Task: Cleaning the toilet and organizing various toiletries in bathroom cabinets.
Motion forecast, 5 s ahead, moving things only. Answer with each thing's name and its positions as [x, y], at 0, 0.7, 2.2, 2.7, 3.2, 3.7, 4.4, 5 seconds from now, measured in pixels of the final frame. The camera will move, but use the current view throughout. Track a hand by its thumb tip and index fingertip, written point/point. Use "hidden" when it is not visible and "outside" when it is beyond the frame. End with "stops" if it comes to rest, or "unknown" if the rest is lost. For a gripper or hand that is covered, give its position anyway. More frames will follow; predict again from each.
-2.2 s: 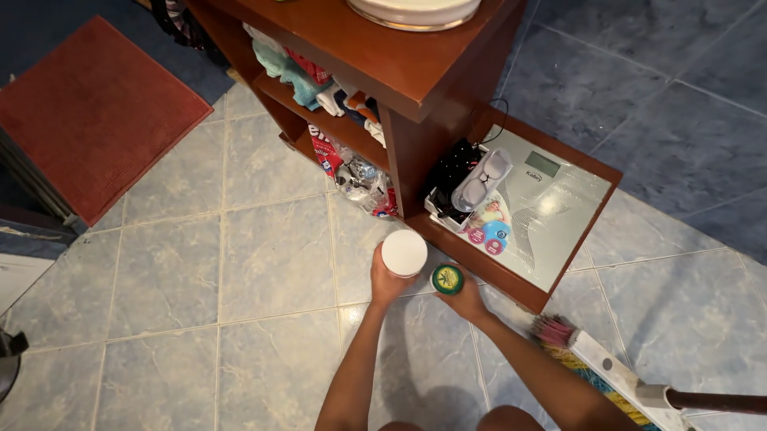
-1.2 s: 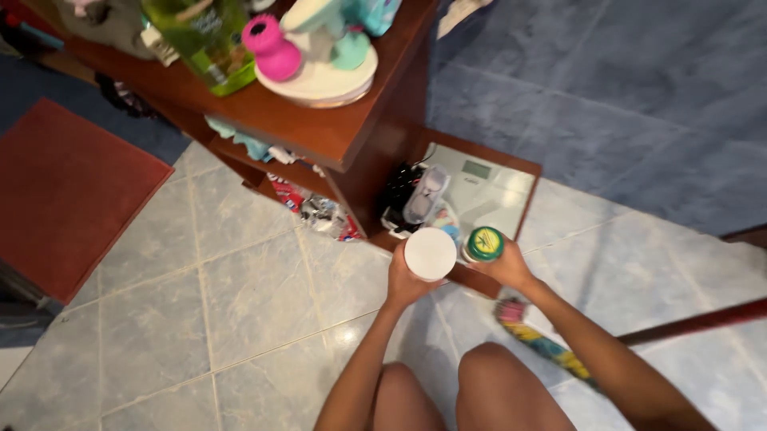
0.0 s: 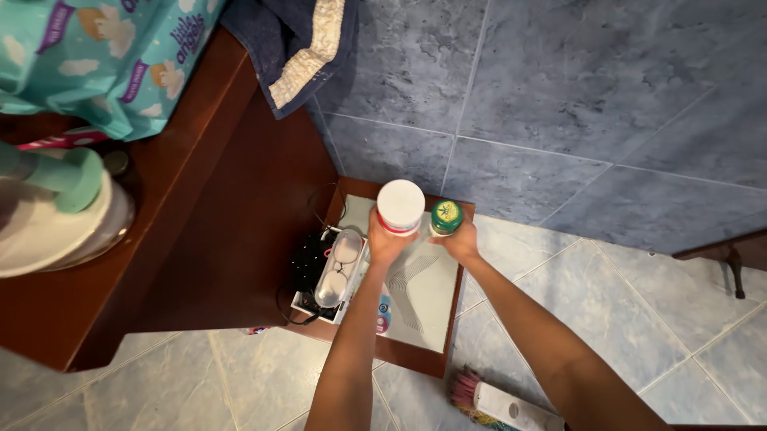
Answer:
white jar with red label: [400, 207] [414, 193] hidden hidden hidden hidden hidden hidden
left hand: [418, 231]/[382, 200] [436, 262]/[392, 232] unknown
right hand: [427, 238]/[450, 207] [451, 263]/[489, 234] unknown

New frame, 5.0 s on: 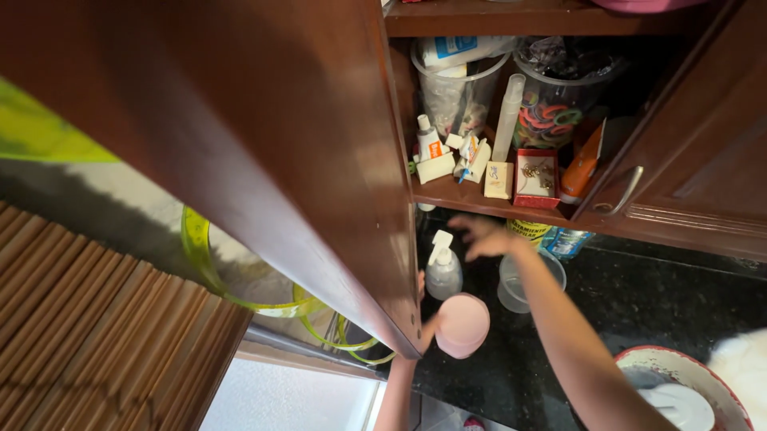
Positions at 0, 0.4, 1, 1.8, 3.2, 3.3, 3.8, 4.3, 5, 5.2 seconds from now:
clear pump bottle with white top: [443, 268] [442, 282] [433, 297] [447, 381] [556, 402] stops
small white bottle: [425, 210] [447, 233] [494, 286] [554, 367] [592, 384] stops
blue mouthwash bottle: [567, 243] [567, 243] [567, 243] [567, 243] [584, 264] [585, 265] [690, 330] [698, 319] stops
clear plastic cup: [527, 280] [527, 280] [527, 280] [527, 280] [527, 280] [527, 280] [527, 280] [536, 306] [484, 290] [495, 291]
tall yellow hair treatment bottle: [527, 232] [527, 232] [527, 232] [527, 232] [527, 232] [527, 232] [527, 232] [527, 232] [585, 277] [625, 309]
left hand: [449, 314]/[418, 276] [452, 284]/[430, 259] [441, 298]/[431, 287] [452, 376]/[438, 355] [486, 413]/[461, 376] [484, 403]/[462, 372] [516, 350]/[516, 334] [539, 323]/[541, 318] [485, 327]/[484, 323] [494, 331]/[495, 329]
right hand: [460, 256]/[448, 222] [413, 216]/[419, 205] [478, 297]/[492, 269] [543, 382]/[548, 343] [576, 259]/[604, 237] [581, 261]/[600, 247] [681, 337]/[708, 315] [596, 296]/[622, 273] [568, 290]/[612, 263] [605, 326]/[663, 293]

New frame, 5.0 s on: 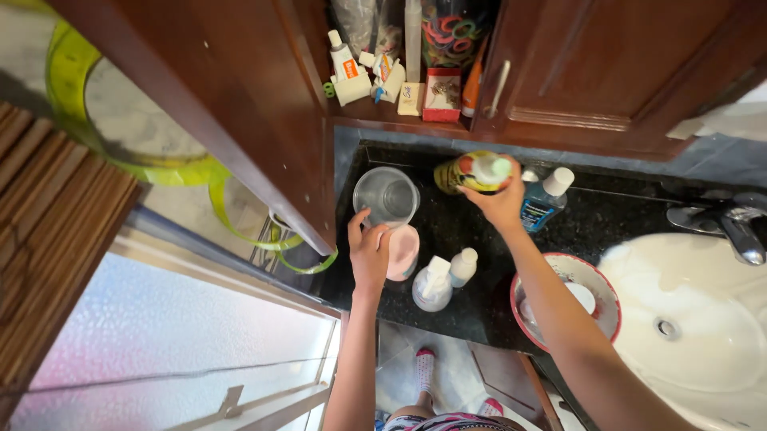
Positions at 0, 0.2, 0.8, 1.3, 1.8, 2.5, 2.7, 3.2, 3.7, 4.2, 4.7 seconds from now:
blue mouthwash bottle: [543, 202] [543, 202] [543, 202] [543, 202] [543, 202] [571, 181] [593, 187] [666, 303] [667, 364] [677, 388] outside
clear plastic cup: [386, 200] [389, 196] [481, 262] [555, 200] [509, 216] [526, 220] [526, 220] [526, 220] [526, 220] [526, 220] hidden
tall yellow hair treatment bottle: [473, 172] [493, 188] [687, 249] outside outside outside outside [759, 319] outside outside outside
left hand: [386, 231]/[384, 228] [388, 231]/[388, 229] [468, 307]/[465, 306] [547, 224]/[545, 220] [513, 229]/[509, 225] [569, 188]/[553, 139] [589, 193]/[581, 164] [660, 266]/[639, 233] [665, 327]/[650, 296] [672, 354]/[666, 322] outside
right hand: [460, 187]/[495, 156] [480, 209]/[523, 170] [676, 281]/[759, 246] outside outside outside outside outside outside outside outside

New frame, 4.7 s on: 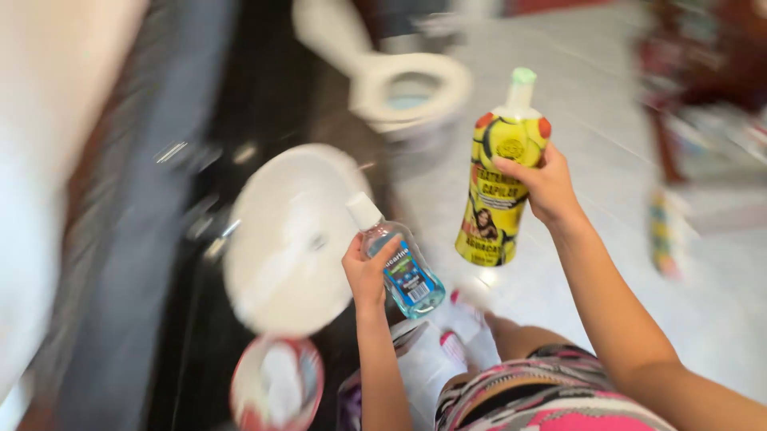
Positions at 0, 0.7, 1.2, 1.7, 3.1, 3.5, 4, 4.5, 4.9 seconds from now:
blue mouthwash bottle: [401, 263] outside outside outside outside outside outside outside outside
tall yellow hair treatment bottle: [501, 180] outside outside outside outside outside outside outside outside
left hand: [397, 241]/[384, 227] outside outside outside outside outside outside outside outside
right hand: [500, 165]/[506, 134] outside outside outside outside outside outside outside outside

